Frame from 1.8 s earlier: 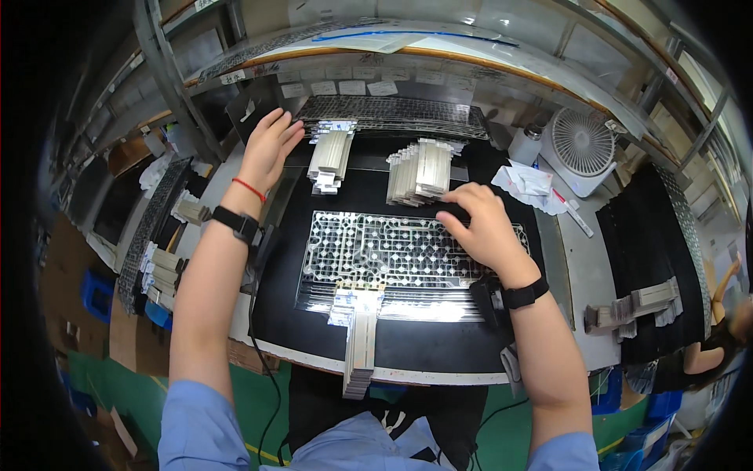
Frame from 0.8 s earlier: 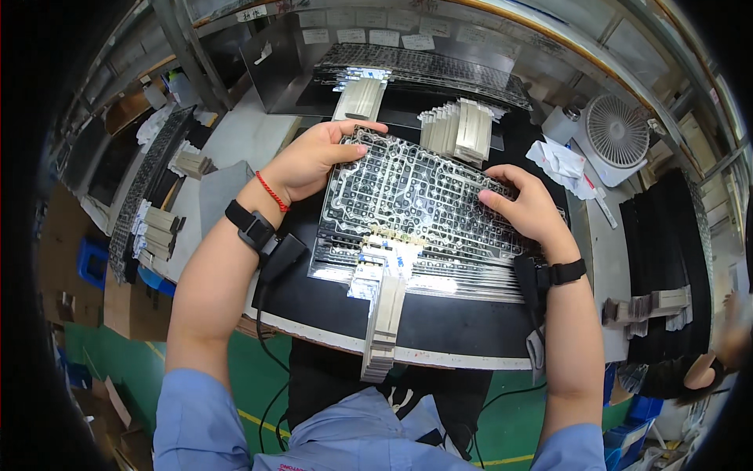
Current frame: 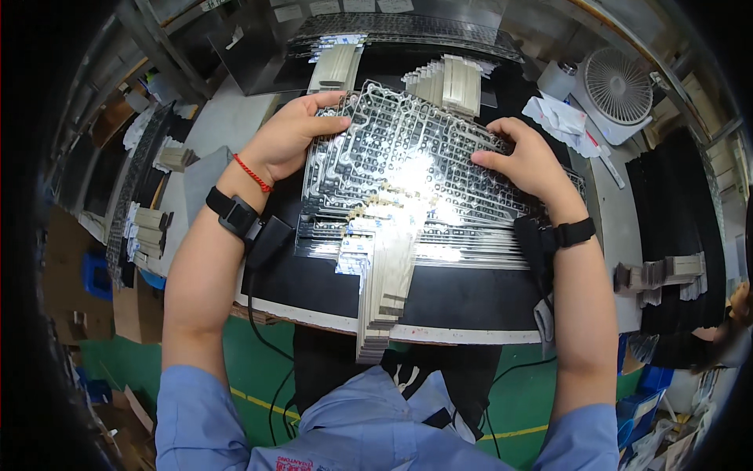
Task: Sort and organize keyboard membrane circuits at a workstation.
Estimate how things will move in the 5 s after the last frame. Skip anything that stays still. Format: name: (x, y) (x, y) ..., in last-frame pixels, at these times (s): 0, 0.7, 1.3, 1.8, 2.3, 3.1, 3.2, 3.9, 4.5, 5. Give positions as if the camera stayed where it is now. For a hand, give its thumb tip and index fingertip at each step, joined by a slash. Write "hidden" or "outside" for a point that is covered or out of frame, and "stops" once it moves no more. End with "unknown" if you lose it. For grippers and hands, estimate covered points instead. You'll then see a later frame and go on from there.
bundle of clear keyboard membranes with ribbon tails: (424, 167) (424, 162) (426, 158) (428, 161) (433, 161) (434, 156) (433, 156) (434, 154) (433, 153) (429, 146)
left hand: (348, 121)/(364, 101) (346, 121)/(362, 95) (344, 121)/(363, 90) (340, 117)/(359, 93) (351, 117)/(362, 96) (344, 115)/(358, 94) (344, 116)/(359, 93) (342, 111)/(355, 98) (343, 105)/(357, 100) (347, 96)/(361, 105)
right hand: (471, 159)/(487, 135) (475, 154)/(493, 135) (480, 154)/(497, 136) (459, 161)/(479, 133) (468, 160)/(489, 130) (476, 156)/(496, 133) (476, 156)/(497, 133) (474, 151)/(495, 129) (480, 148)/(500, 129) (464, 145)/(494, 120)

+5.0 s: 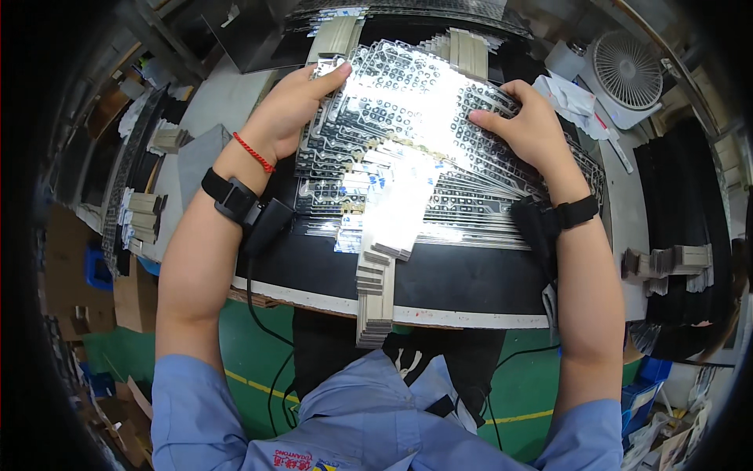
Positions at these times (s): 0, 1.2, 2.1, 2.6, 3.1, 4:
bundle of clear keyboard membranes with ribbon tails: (433, 120) (422, 7) (408, 5) outside (409, 1) (409, 1)
bundle of clear keyboard membranes with ribbon tails: hidden (444, 167) (434, 177) (436, 180) (432, 143) (431, 146)
left hand: (346, 69)/(361, 79) outside/(287, 3) (370, 22)/(354, 2) outside (340, 94)/(378, 64) (356, 105)/(370, 77)
right hand: (470, 120)/(501, 96) (480, 125)/(487, 106) (450, 173)/(464, 138) (445, 175)/(462, 138) (470, 153)/(482, 119) (462, 142)/(480, 118)

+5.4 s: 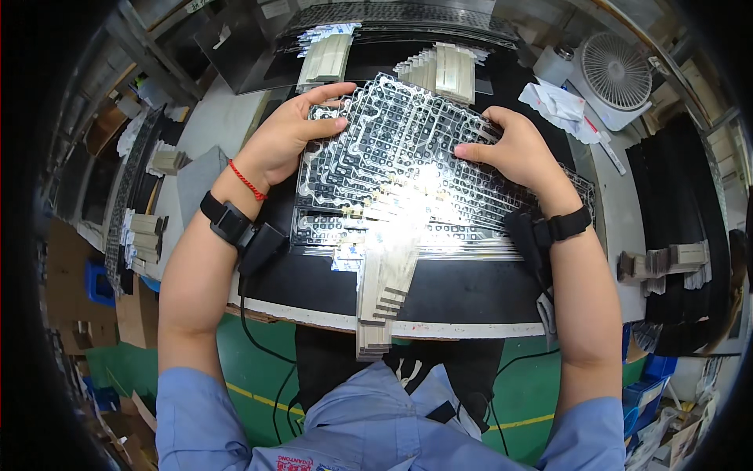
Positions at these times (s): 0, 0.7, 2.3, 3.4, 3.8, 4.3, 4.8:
left hand: (346, 123)/(356, 91) (338, 117)/(354, 92) (344, 118)/(353, 100) (337, 116)/(349, 93) (337, 114)/(348, 92) (335, 120)/(350, 86) (334, 113)/(348, 87)
right hand: (458, 153)/(481, 134) (457, 145)/(476, 123) (460, 143)/(483, 112) (459, 140)/(480, 109) (458, 139)/(480, 110) (438, 149)/(465, 115) (448, 146)/(472, 115)

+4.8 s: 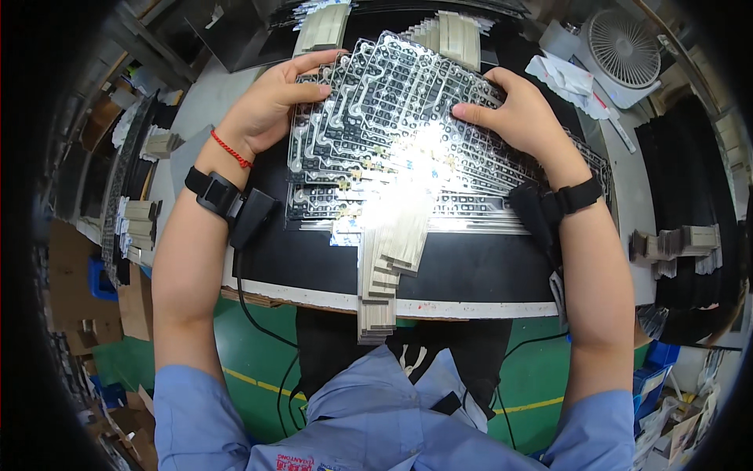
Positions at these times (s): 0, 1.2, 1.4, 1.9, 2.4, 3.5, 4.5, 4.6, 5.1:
bundle of clear keyboard membranes with ribbon tails: (424, 118) (421, 114) (424, 114) (426, 111) (433, 106) (448, 87) outside stops
bundle of clear keyboard membranes with ribbon tails: hidden hidden hidden hidden hidden (427, 184) (434, 169) stops
left hand: (331, 82)/(346, 57) (332, 78)/(347, 59) (332, 79)/(345, 63) (330, 76)/(343, 62) (325, 66)/(341, 56) (364, 59)/(371, 54) (304, 38)/(319, 39) (309, 46)/(325, 48) (309, 46)/(326, 54)
right hand: (453, 114)/(478, 85) (453, 110)/(480, 82) (460, 108)/(488, 81) (470, 103)/(496, 80) (480, 100)/(504, 81) (465, 78)/(500, 42) (447, 174)/(471, 134) stops

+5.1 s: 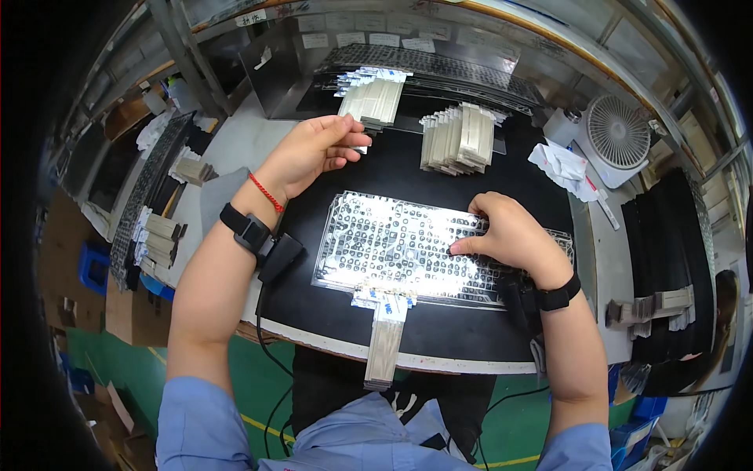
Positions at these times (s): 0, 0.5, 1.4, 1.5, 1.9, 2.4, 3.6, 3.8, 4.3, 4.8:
bundle of clear keyboard membranes with ribbon tails: (440, 250) (439, 245) (446, 215) (446, 215) (447, 213) (445, 212) (447, 209) (448, 210) (446, 205) (449, 196)
left hand: (349, 120)/(361, 129) (347, 121)/(366, 135) (380, 168)/(392, 148) (380, 166)/(389, 146) (376, 164)/(391, 141) (375, 167)/(392, 139) (380, 170)/(391, 140) (380, 168)/(390, 140) (372, 162)/(381, 139) (366, 156)/(380, 129)
right hand: (454, 254)/(476, 219) (456, 248)/(475, 213) (468, 212)/(481, 182) (468, 210)/(481, 181) (469, 202)/(482, 185) (470, 201)/(480, 182) (466, 210)/(485, 184) (468, 209)/(489, 182) (471, 209)/(492, 187) (477, 203)/(497, 187)

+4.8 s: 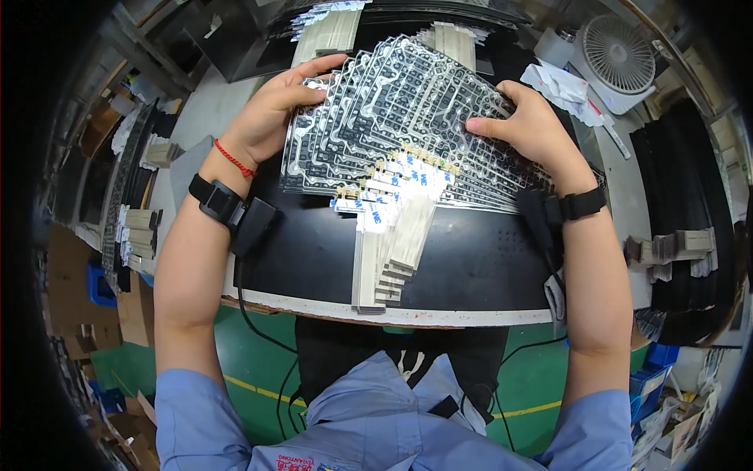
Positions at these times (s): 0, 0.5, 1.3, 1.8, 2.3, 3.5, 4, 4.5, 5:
bundle of clear keyboard membranes with ribbon tails: (429, 121) (431, 123) (432, 125) (430, 124) (429, 122) (430, 122) (428, 122) (437, 116) outside
left hand: (328, 93)/(345, 64) (332, 100)/(349, 72) (335, 98)/(348, 78) (332, 95)/(348, 71) (332, 97)/(347, 71) (330, 93)/(340, 72) (331, 78)/(347, 81) (367, 92)/(376, 82) outside
right hand: (467, 129)/(489, 111) (465, 127)/(489, 115) (468, 127)/(489, 108) (466, 131)/(488, 117) (468, 128)/(487, 114) (474, 125)/(494, 114) (473, 126)/(497, 104) (439, 122)/(467, 82) (483, 79)/(509, 45)

